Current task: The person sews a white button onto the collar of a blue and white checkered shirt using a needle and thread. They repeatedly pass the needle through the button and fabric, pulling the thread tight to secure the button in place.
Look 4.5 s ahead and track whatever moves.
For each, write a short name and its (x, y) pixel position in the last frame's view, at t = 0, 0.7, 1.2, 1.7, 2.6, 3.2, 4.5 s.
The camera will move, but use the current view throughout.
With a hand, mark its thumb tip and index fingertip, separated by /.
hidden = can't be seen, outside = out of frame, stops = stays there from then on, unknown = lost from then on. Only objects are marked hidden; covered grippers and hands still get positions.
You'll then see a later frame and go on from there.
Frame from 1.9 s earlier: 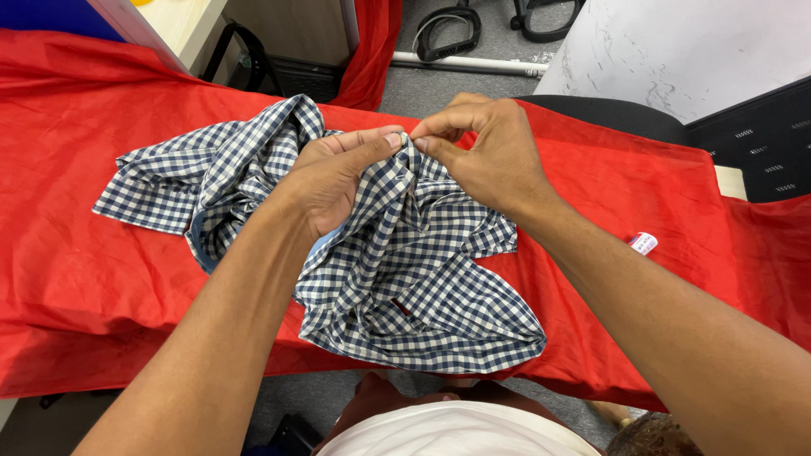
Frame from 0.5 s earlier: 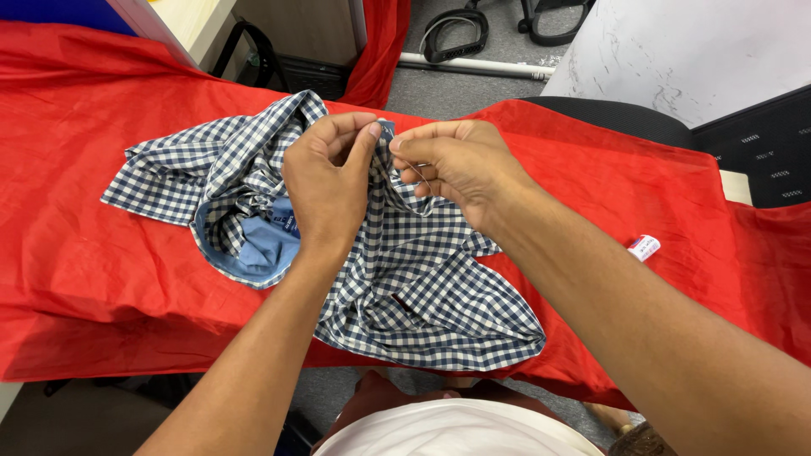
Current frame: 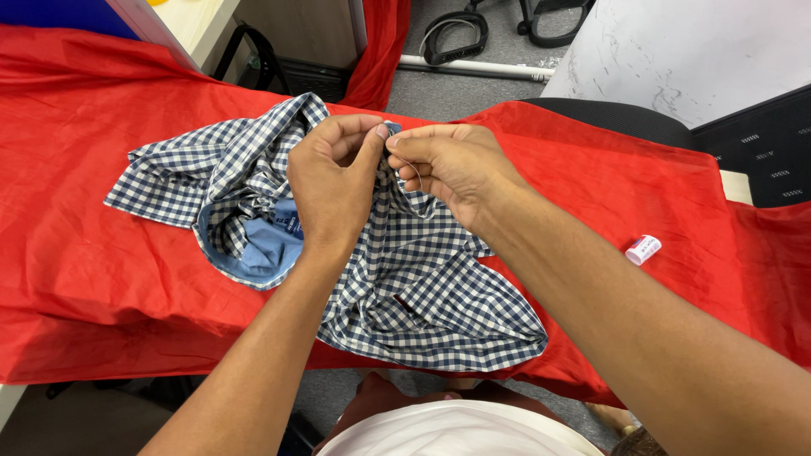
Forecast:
sewing needle with white thread: (389, 143) (385, 134) (388, 136) (391, 130) (397, 132) (398, 110) (473, 94)
small white button: hidden hidden (392, 116) (392, 114) hidden hidden (388, 143)
left hand: (382, 128)/(378, 123) (376, 128)/(376, 119) (383, 124)/(379, 116) (385, 127)/(387, 117) (390, 121)/(387, 109) (398, 129)/(397, 120) (380, 145)/(381, 148)
right hand: (392, 139)/(392, 149) (396, 131)/(386, 131) (392, 138)/(386, 144) (399, 128)/(392, 130) (395, 138)/(396, 133) (405, 111)/(406, 115) (485, 69)/(471, 74)

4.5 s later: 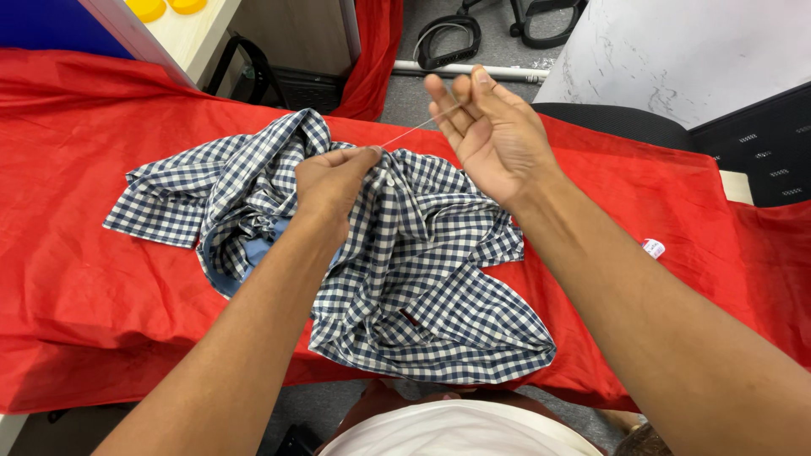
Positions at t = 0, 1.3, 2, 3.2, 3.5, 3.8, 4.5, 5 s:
sewing needle with white thread: (464, 101) (406, 133) (418, 136) hidden hidden (378, 135) (368, 147) (399, 148)
small white button: (383, 152) hidden (388, 130) hidden hidden hidden hidden hidden
left hand: (375, 154)/(376, 157) (395, 130)/(394, 126) (385, 133)/(379, 132) (385, 138)/(382, 117) (385, 127)/(384, 129) (384, 126)/(384, 141) (336, 102)/(348, 119) (377, 101)/(367, 146)
right hand: (475, 78)/(462, 82) (406, 134)/(410, 132) (435, 120)/(431, 126) (409, 138)/(405, 138) (411, 137)/(409, 140) (418, 135)/(416, 137) (418, 136)/(414, 137) (435, 145)/(432, 144)

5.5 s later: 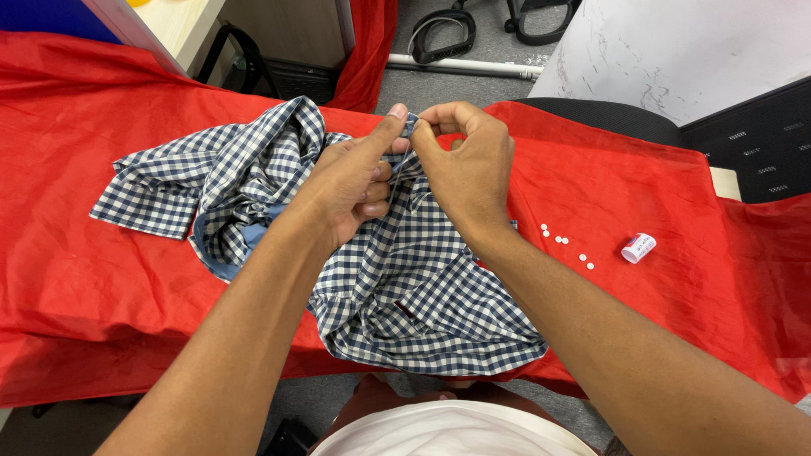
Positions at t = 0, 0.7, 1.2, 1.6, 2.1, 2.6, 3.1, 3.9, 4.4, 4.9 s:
blue and white checkered shirt: (367, 253) (367, 250) (365, 252) (363, 255) (390, 262) (385, 261) (378, 257) (368, 253) stops
sewing needle with white thread: (394, 141) (395, 136) (412, 140) (528, 100) (482, 153) (431, 153) (429, 141) (476, 111) (480, 130) (477, 141)
left hand: (390, 106)/(411, 144) (382, 118)/(377, 134) (370, 134)/(362, 144) (351, 149)/(343, 156) (435, 163)/(399, 152) (404, 165)/(391, 147) (388, 139)/(400, 148) (414, 158)/(395, 130) (407, 149)/(402, 125) (379, 138)/(371, 132)
right hand: (421, 122)/(422, 119) (400, 137)/(402, 144) (423, 136)/(424, 145) (538, 90)/(539, 95) (509, 140)/(518, 126) (430, 156)/(426, 155) (434, 141)/(433, 149) (490, 106)/(483, 105) (493, 132)/(487, 132) (483, 143)/(496, 120)

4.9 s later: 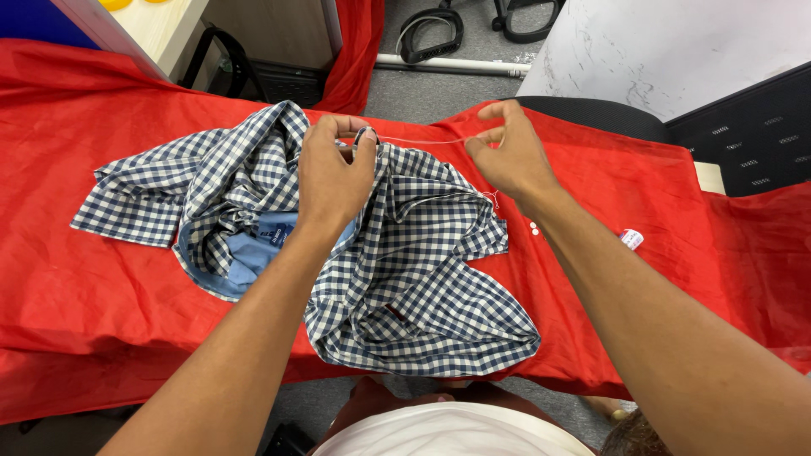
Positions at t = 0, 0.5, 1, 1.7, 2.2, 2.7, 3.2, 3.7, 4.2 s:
sewing needle with white thread: (466, 139) (418, 142) (390, 141) (390, 135) (388, 134) (395, 128) (384, 131) (388, 134) (383, 129)
left hand: (369, 138)/(361, 132) (371, 138)/(367, 131) (379, 136)/(375, 128) (381, 130)/(377, 130) (379, 122)/(379, 117) (385, 123)/(385, 112) (373, 113)/(371, 107) (382, 121)/(375, 112) (371, 117)/(371, 112)
right hand: (473, 142)/(485, 119) (439, 133)/(452, 112) (396, 145)/(398, 139) (391, 139)/(395, 139) (391, 130)/(389, 133) (399, 124)/(397, 130) (389, 128)/(384, 133) (387, 132)/(387, 148) (385, 125)/(383, 135)

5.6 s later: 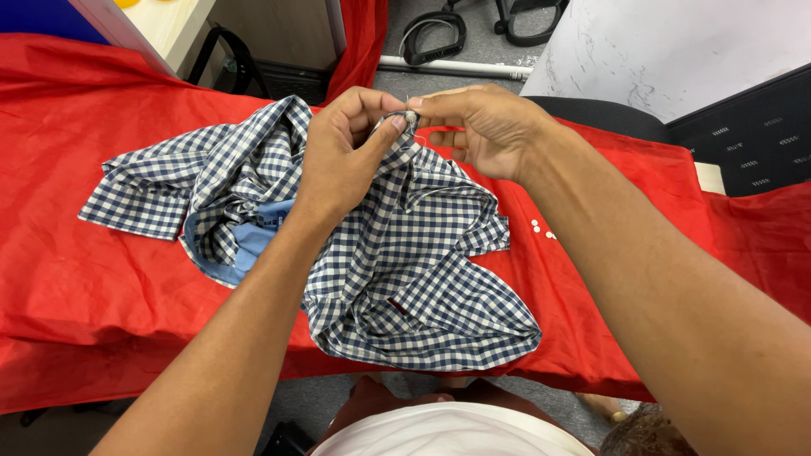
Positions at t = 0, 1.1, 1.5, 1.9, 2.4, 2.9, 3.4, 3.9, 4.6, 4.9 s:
sewing needle with white thread: (408, 101) (500, 145) (503, 181) (499, 198) (440, 133) (443, 126) (432, 124) (414, 122) (414, 102) (399, 116)
small white button: hidden (442, 143) (411, 119) (409, 116) (426, 134) (419, 126) (421, 135) (409, 115) hidden hidden
left hand: (401, 118)/(401, 112) (437, 147)/(433, 147) (401, 122)/(401, 125) (401, 122)/(399, 124) (419, 137)/(418, 140) (415, 130)/(420, 127) (412, 133)/(419, 136) (396, 112)/(384, 107) (378, 108)/(377, 105) (384, 107)/(383, 107)
right hand: (415, 97)/(418, 109) (540, 109)/(540, 115) (513, 177)/(542, 203) (490, 169)/(491, 146) (445, 127)/(466, 160) (447, 102)/(478, 141) (439, 117)/(472, 152) (409, 122)/(416, 131) (419, 108)/(420, 106) (407, 119)/(407, 119)

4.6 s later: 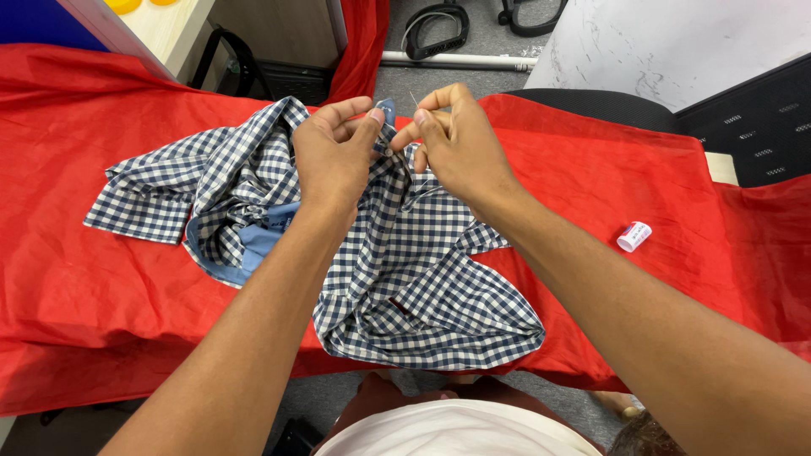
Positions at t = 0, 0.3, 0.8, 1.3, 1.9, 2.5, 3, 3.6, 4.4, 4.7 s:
blue and white checkered shirt: (365, 248) (366, 249) (365, 249) (372, 249) (390, 256) (374, 250) (374, 248) (376, 251) (366, 244) (365, 243)
sewing needle with white thread: (413, 100) (399, 115) (397, 115) (401, 109) (431, 130) (432, 128) (425, 123) (429, 131) (424, 183) (498, 191)
small white button: hidden hidden hidden hidden hidden (421, 127) (417, 119) (424, 133) (342, 109) (325, 102)
left hand: (377, 108)/(377, 104) (383, 107)/(382, 107) (386, 106)/(383, 108) (388, 110)/(391, 105) (427, 125)/(420, 123) (417, 132)/(418, 133) (410, 126)/(412, 130) (416, 135)/(416, 149) (339, 112)/(345, 118) (322, 104)/(326, 109)
right hand: (419, 106)/(420, 104) (407, 118)/(407, 118) (406, 120)/(404, 121) (405, 111)/(404, 113) (431, 134)/(423, 128) (462, 140)/(443, 129) (444, 140)/(429, 127) (431, 118)/(433, 126) (436, 177)/(447, 194) (497, 197)/(529, 206)

